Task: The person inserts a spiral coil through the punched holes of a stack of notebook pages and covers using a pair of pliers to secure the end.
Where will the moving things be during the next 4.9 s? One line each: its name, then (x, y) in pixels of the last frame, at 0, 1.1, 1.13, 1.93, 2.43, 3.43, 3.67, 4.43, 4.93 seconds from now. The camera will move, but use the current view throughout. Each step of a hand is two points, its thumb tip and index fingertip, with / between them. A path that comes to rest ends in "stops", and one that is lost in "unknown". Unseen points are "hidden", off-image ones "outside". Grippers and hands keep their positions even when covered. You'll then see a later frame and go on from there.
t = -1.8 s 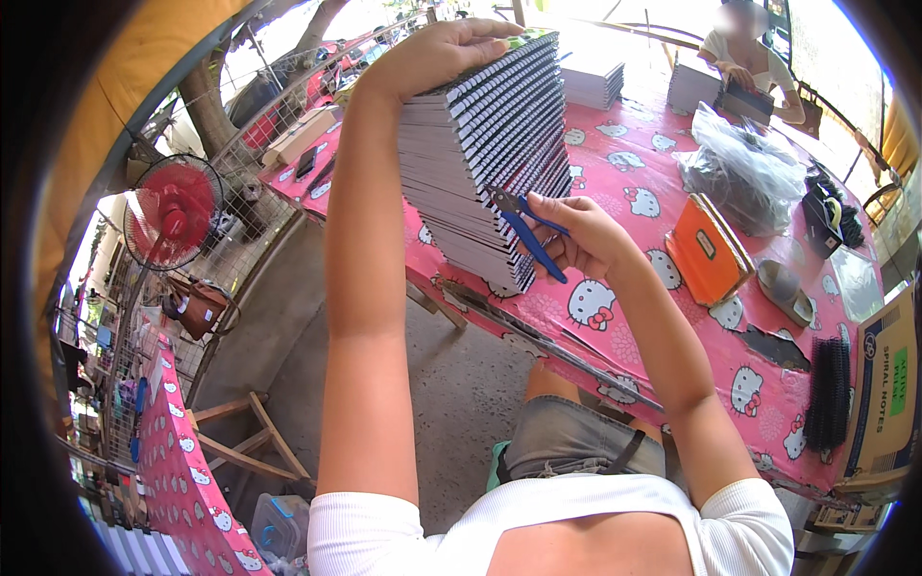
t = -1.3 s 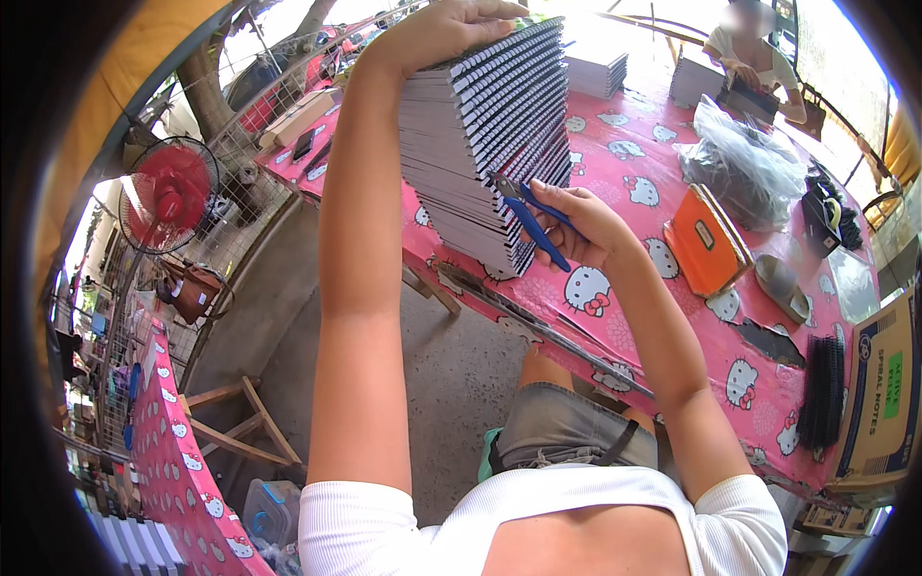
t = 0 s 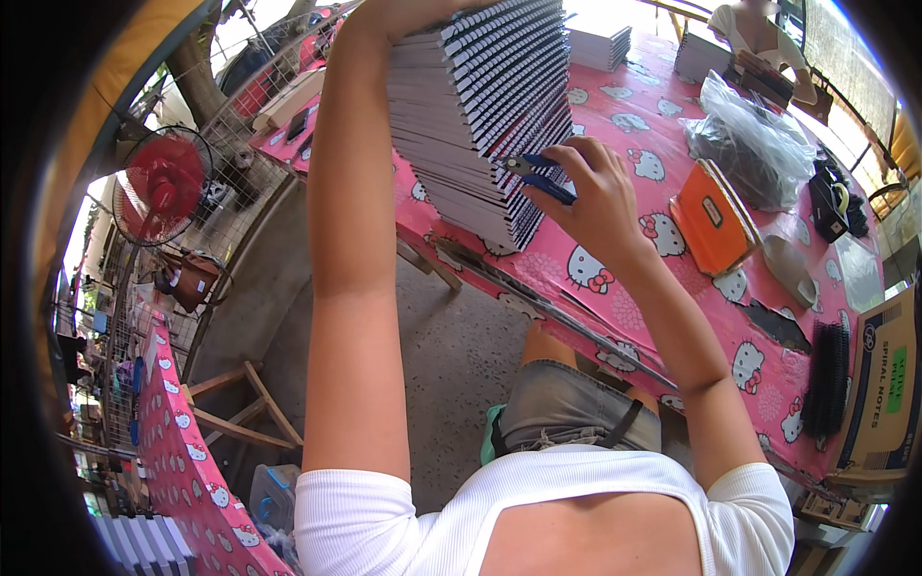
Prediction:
blue-handled pliers: (536, 171) (552, 190) (551, 188) (542, 207) (543, 211) (547, 207) (541, 219) (632, 256) (632, 256)
left hand: outside outside outside outside outside outside outside (374, 176)/(410, 174) (420, 192)/(436, 188)
right hand: (534, 188)/(552, 154) (538, 207)/(559, 175) (537, 205)/(559, 174) (535, 194)/(542, 209) (535, 207)/(548, 208) (538, 207)/(555, 191) (541, 205)/(545, 218) (514, 259)/(559, 197) (529, 239)/(549, 180)

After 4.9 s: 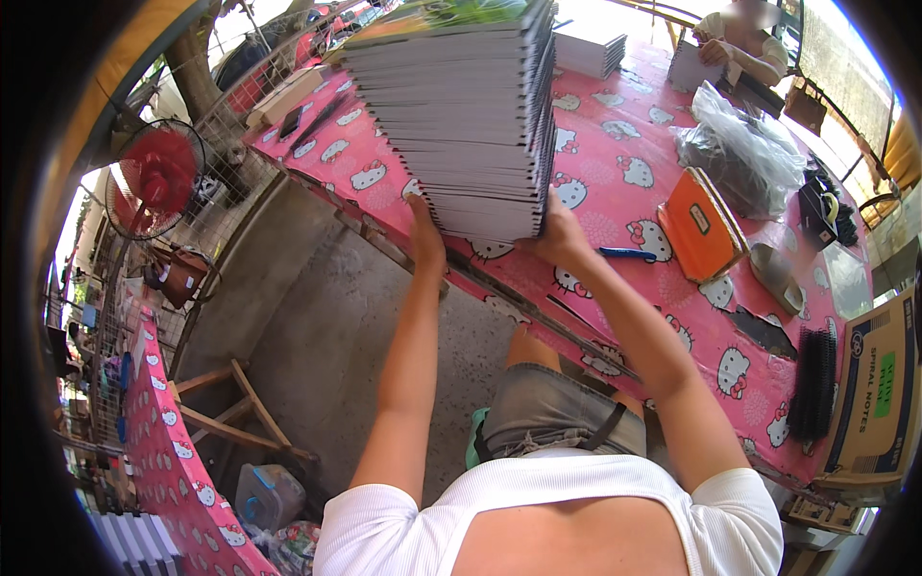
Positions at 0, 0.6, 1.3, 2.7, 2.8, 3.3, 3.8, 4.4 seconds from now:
tall stack of spiral notebooks: (468, 115) (517, 111) (522, 110) (523, 123) (530, 122) (523, 117) stops
left hand: (413, 194)/(429, 190) (526, 213)/(524, 219) (422, 156)/(441, 156) (430, 176)/(448, 203) (437, 172)/(455, 192) (412, 111)/(448, 119) (392, 59)/(425, 54) (379, 27)/(423, 32)
right hand: (519, 243)/(540, 185) (586, 200)/(592, 179) (591, 172)/(539, 181) (570, 192)/(578, 190) (578, 192)/(588, 190) (579, 156)/(614, 115) (582, 124)/(628, 55) (600, 274)/(630, 219)

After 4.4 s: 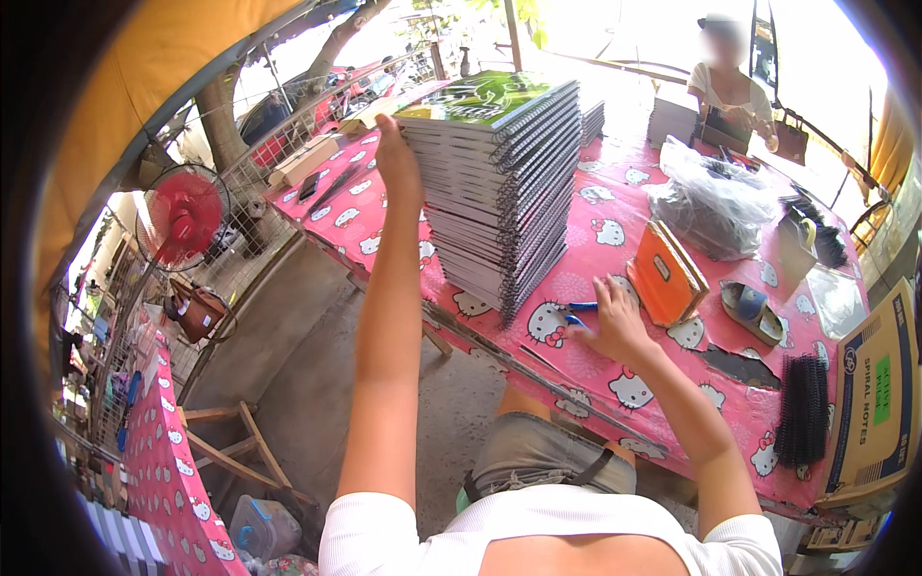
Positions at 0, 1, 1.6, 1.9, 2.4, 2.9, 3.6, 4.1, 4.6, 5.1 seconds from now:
tall stack of spiral notebooks: (493, 187) (521, 200) stops
blue-handled pliers: (579, 312) (570, 137) (558, 131) (561, 135) (555, 144) (568, 146) (563, 155) (558, 165) (563, 178) (569, 193)
bunch of black coil offcuts: hidden hidden hidden hidden hidden hidden hidden (480, 159) (473, 168) (474, 180)
left hand: (375, 117)/(411, 119) (512, 143)/(502, 139) (512, 143)/(501, 136) (516, 142)/(500, 136) (503, 143)/(489, 143) (498, 141)/(494, 136) (507, 149)/(488, 143) (508, 151)/(480, 146) (507, 159)/(479, 149) (512, 179)/(479, 161)
right hand: (570, 326)/(597, 274) (567, 153)/(576, 120) (558, 151)/(566, 111) (557, 153)/(566, 112) (547, 160)/(599, 161) (549, 168)/(598, 150) (546, 176)/(592, 168) (542, 182)/(593, 183) (548, 196)/(593, 193) (552, 211)/(595, 207)

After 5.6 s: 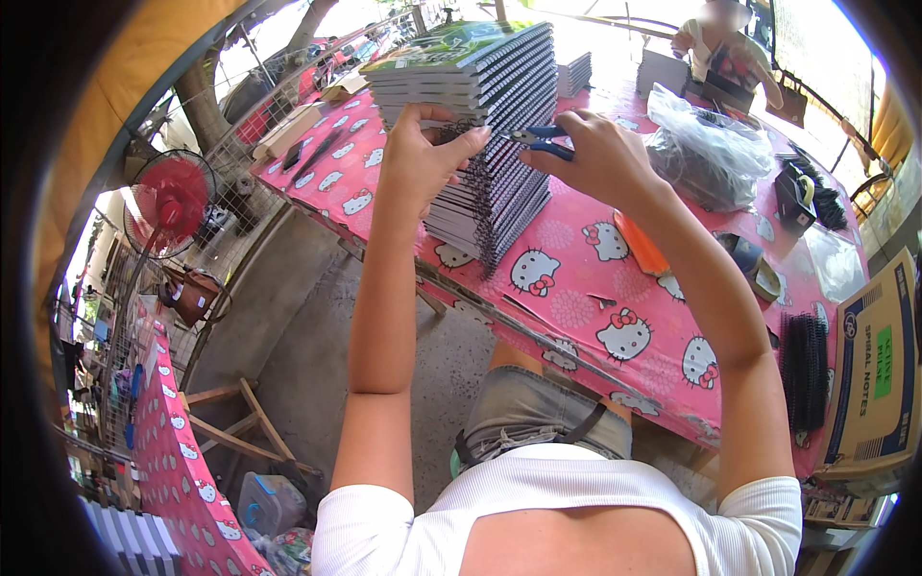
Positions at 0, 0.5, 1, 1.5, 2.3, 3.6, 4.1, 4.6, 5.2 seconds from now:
blue-handled pliers: (540, 140) (527, 148) (525, 157) (527, 164) (528, 173) (543, 189) (529, 195) stops
bunch of black coil offcuts: (447, 137) (455, 143) (451, 151) (451, 166) (456, 174) (454, 186) (458, 189) stops
left hand: (481, 134)/(451, 118) (480, 147)/(450, 128) (478, 156)/(451, 140) (483, 168)/(449, 149) (482, 178)/(452, 159) (484, 189)/(455, 175) (481, 195)/(458, 179) stops
right hand: (520, 158)/(567, 152) (513, 165)/(558, 154) (510, 172)/(556, 162) (515, 183)/(553, 156) (512, 188)/(554, 166) (528, 206)/(567, 190) (515, 210)/(560, 205) (512, 214)/(557, 210) (516, 212)/(557, 192)

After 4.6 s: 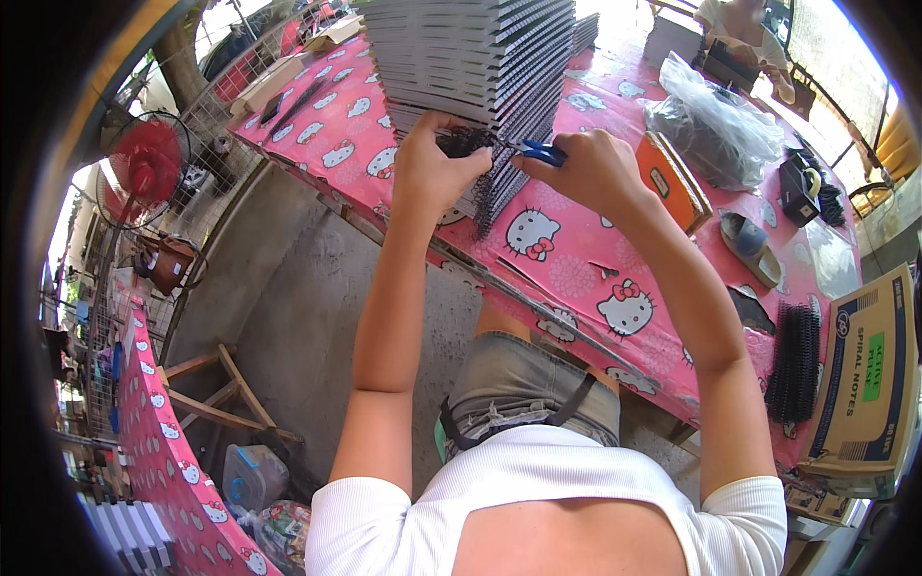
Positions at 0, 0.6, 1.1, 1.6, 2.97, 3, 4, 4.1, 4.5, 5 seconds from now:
blue-handled pliers: (537, 151) (539, 145) (544, 154) (535, 152) (540, 181) (542, 179) (536, 188) (542, 188) (534, 190) (752, 45)
bunch of black coil offcuts: (460, 141) (461, 142) (454, 147) (462, 151) (450, 172) (452, 171) (455, 187) (453, 188) (467, 188) (484, 212)
left hand: (482, 149)/(458, 126) (488, 150)/(458, 126) (484, 152)/(453, 136) (488, 160)/(462, 138) (483, 173)/(449, 159) (486, 174)/(453, 161) (487, 189)/(463, 176) (487, 189)/(464, 176) (489, 196)/(466, 181) (509, 219)/(494, 196)
right hand: (517, 168)/(566, 168) (522, 166)/(568, 148) (526, 172)/(572, 160) (522, 170)/(563, 146) (528, 199)/(569, 193) (528, 197)/(568, 189) (524, 202)/(562, 200) (531, 202)/(565, 191) (525, 204)/(561, 195) (708, 46)/(743, 42)

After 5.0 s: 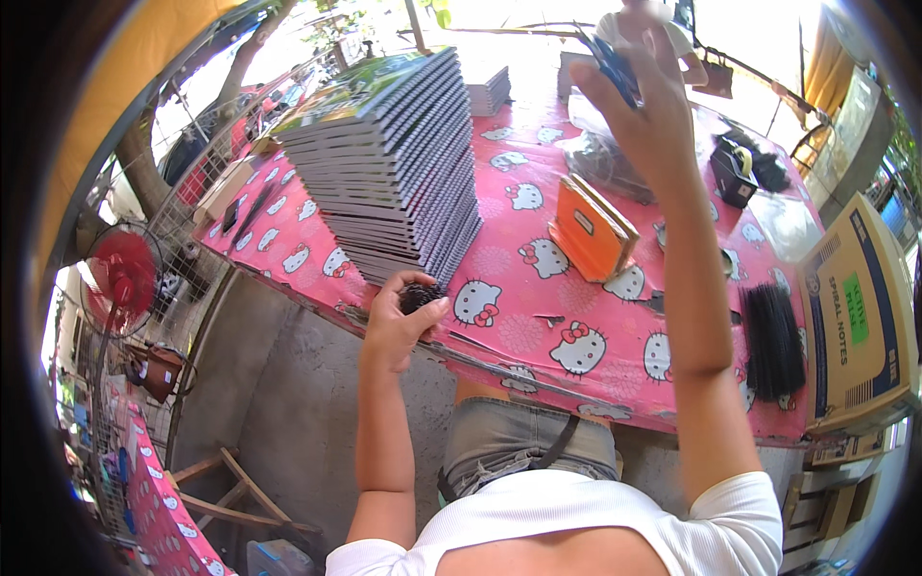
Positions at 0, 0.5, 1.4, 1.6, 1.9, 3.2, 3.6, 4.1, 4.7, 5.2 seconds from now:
blue-handled pliers: (611, 65) (541, 286) (527, 312) (534, 301) (532, 296) (467, 266) (466, 264) (459, 263) (459, 264) (473, 267)
bunch of black coil offcuts: (419, 298) (526, 196) (639, 111) (636, 115) (636, 115) hidden hidden hidden hidden hidden
left hand: (442, 299)/(427, 280) (540, 204)/(535, 191) (655, 128)/(630, 101) (631, 166)/(633, 115) (607, 142)/(613, 138) (434, 283)/(413, 273) (428, 283)/(418, 274) (426, 281)/(419, 276) (429, 283)/(420, 279) (414, 283)/(406, 281)
right hand: (566, 88)/(606, 64) (546, 260)/(519, 296) (534, 267)/(506, 304) (536, 265)/(510, 303) (535, 265)/(510, 301) (465, 285)/(470, 250) (464, 281)/(465, 243) (462, 280)/(466, 246) (461, 280)/(471, 243) (467, 283)/(497, 262)

